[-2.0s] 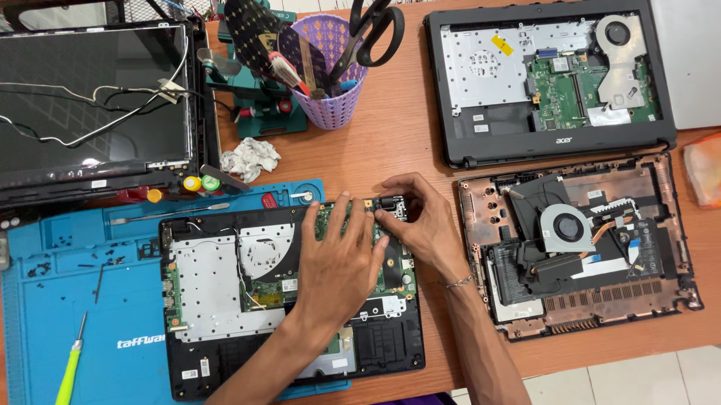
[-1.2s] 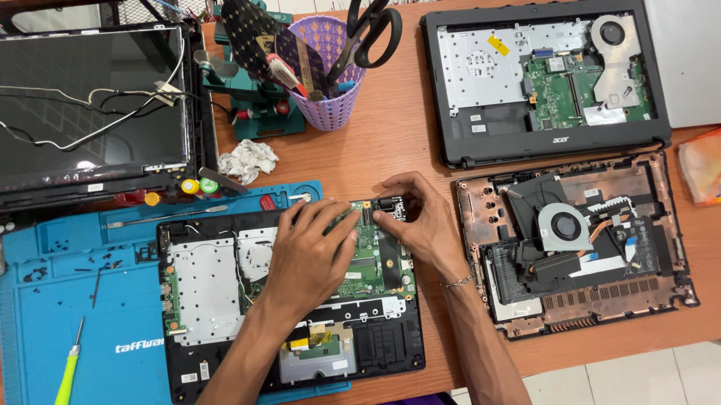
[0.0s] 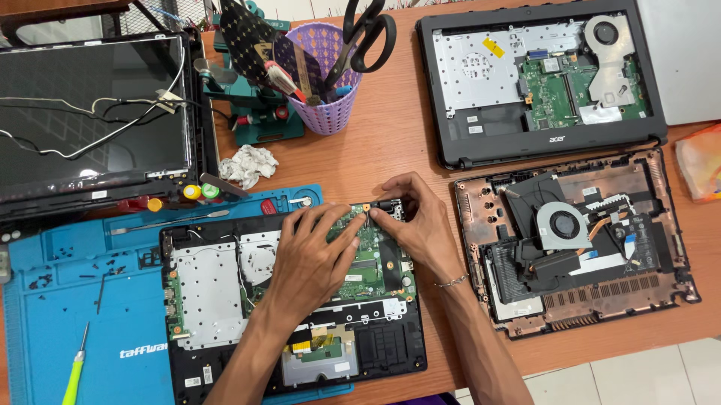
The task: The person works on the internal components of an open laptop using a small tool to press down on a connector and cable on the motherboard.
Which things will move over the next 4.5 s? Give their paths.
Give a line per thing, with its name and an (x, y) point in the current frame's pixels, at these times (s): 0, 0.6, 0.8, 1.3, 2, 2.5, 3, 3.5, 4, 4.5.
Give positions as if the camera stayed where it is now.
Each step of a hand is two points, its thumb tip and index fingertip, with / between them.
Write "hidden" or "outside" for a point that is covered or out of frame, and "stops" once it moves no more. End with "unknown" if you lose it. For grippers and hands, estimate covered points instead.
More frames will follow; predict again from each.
left hand: (355, 245)/(361, 218) (354, 244)/(360, 217) (350, 241)/(358, 213) (348, 244)/(355, 215) (349, 248)/(364, 217) (346, 245)/(358, 214) (343, 245)/(357, 214) (346, 246)/(357, 214) (350, 256)/(373, 218) (349, 259)/(367, 221)
right hand: (371, 213)/(385, 187) (372, 214)/(384, 189) (372, 216)/(385, 188) (376, 223)/(383, 187) (376, 226)/(382, 187) (381, 226)/(383, 193) (376, 230)/(376, 210) (375, 229)/(377, 211) (383, 242)/(380, 198) (376, 232)/(375, 209)

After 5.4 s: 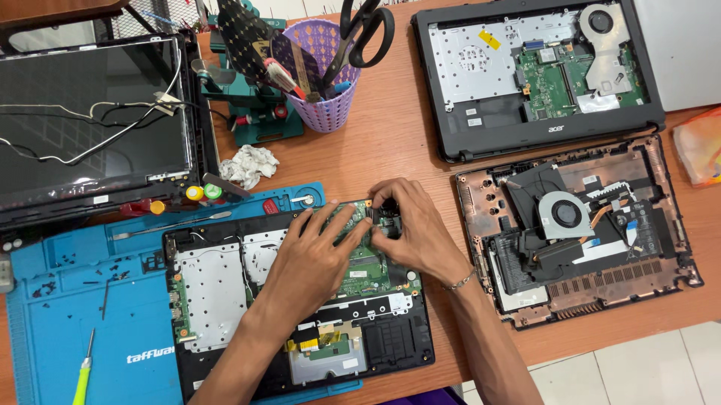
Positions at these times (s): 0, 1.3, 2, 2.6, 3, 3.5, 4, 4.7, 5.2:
right hand: (378, 232)/(382, 206) (388, 205)/(391, 192) (381, 218)/(381, 211) (379, 214)/(380, 206) (389, 229)/(380, 213) (388, 231)/(379, 218) (384, 228)/(377, 216) (377, 226)/(374, 212) (380, 226)/(375, 207)

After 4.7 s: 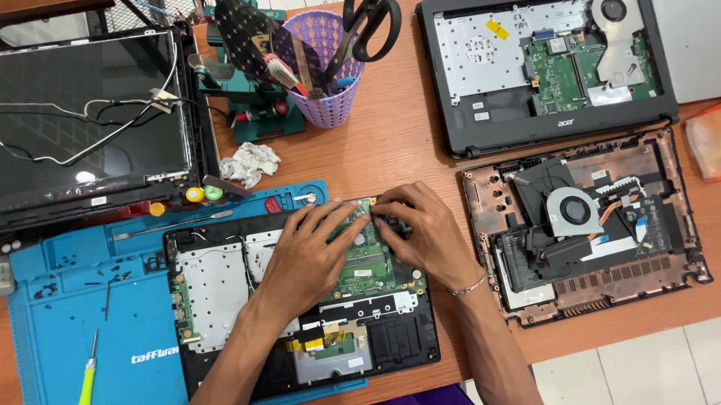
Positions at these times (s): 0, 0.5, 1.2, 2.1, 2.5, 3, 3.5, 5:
left hand: (343, 251)/(363, 217) (343, 252)/(363, 217) (343, 251)/(363, 218) (344, 251)/(364, 218) (344, 251)/(364, 218) (343, 251)/(363, 218) (343, 252)/(363, 218) (353, 228)/(368, 197)
right hand: (381, 224)/(377, 210) (384, 224)/(378, 204) (384, 219)/(379, 201) (392, 214)/(398, 209) (393, 214)/(400, 210) (385, 216)/(392, 214) (383, 218)/(384, 208) (386, 213)/(388, 187)

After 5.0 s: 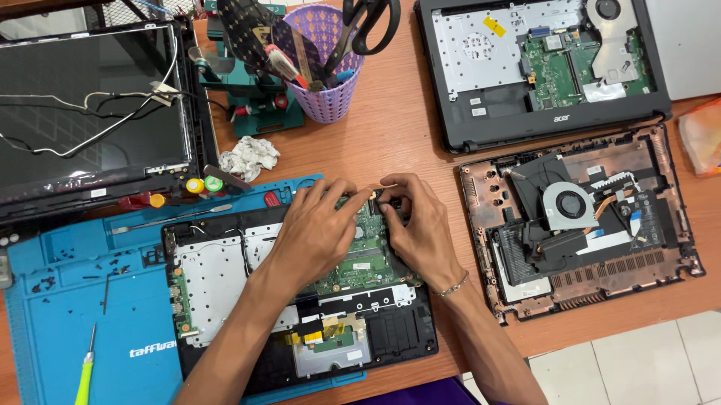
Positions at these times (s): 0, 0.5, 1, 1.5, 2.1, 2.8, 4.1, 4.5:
left hand: (351, 220)/(366, 189) (354, 219)/(364, 195) (354, 219)/(364, 194) (354, 219)/(363, 193) (350, 221)/(364, 204) (350, 221)/(365, 203) (342, 226)/(367, 204) (337, 226)/(366, 206)

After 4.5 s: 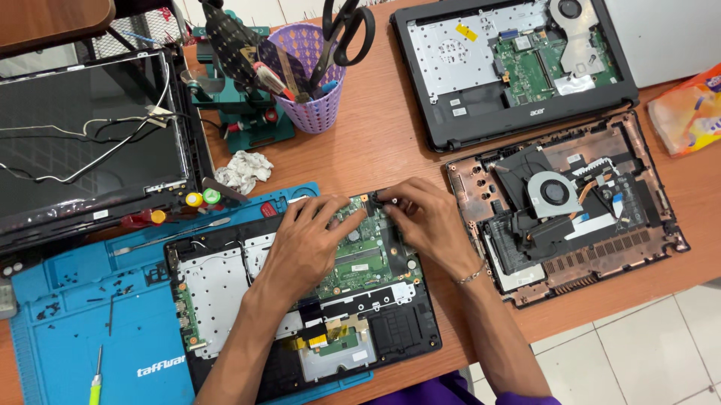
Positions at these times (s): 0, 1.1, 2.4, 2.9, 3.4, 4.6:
left hand: (333, 233)/(360, 210) (337, 226)/(366, 195) (338, 238)/(370, 203) stops
right hand: (386, 208)/(381, 195) (393, 215)/(388, 206) (383, 209)/(389, 184) (383, 210)/(388, 185) (386, 208)/(386, 184) (382, 214)/(387, 209)

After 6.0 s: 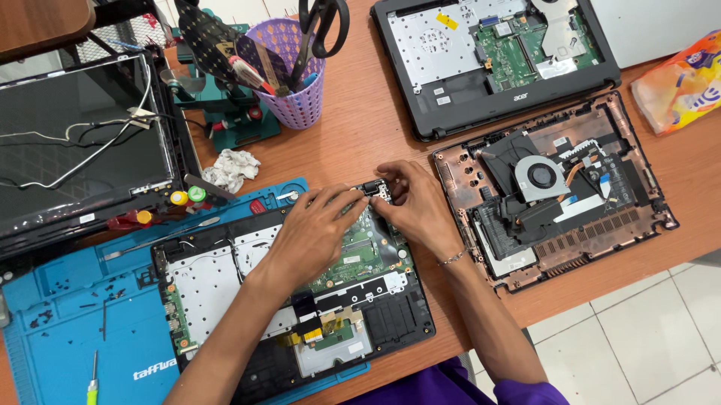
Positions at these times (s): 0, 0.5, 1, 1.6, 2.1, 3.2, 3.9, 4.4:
left hand: (334, 235)/(362, 201) (339, 227)/(361, 196) (343, 229)/(362, 201) (334, 223)/(349, 193) (342, 218)/(358, 194) (221, 295)/(232, 264) (185, 323)/(183, 296) (175, 338)/(162, 310)
right hand: (375, 200)/(381, 169) (374, 198)/(381, 172) (376, 198)/(379, 172) (377, 199)/(380, 169) (377, 200)/(381, 170) (368, 198)/(381, 177) (362, 199)/(381, 183) (388, 195)/(401, 158)

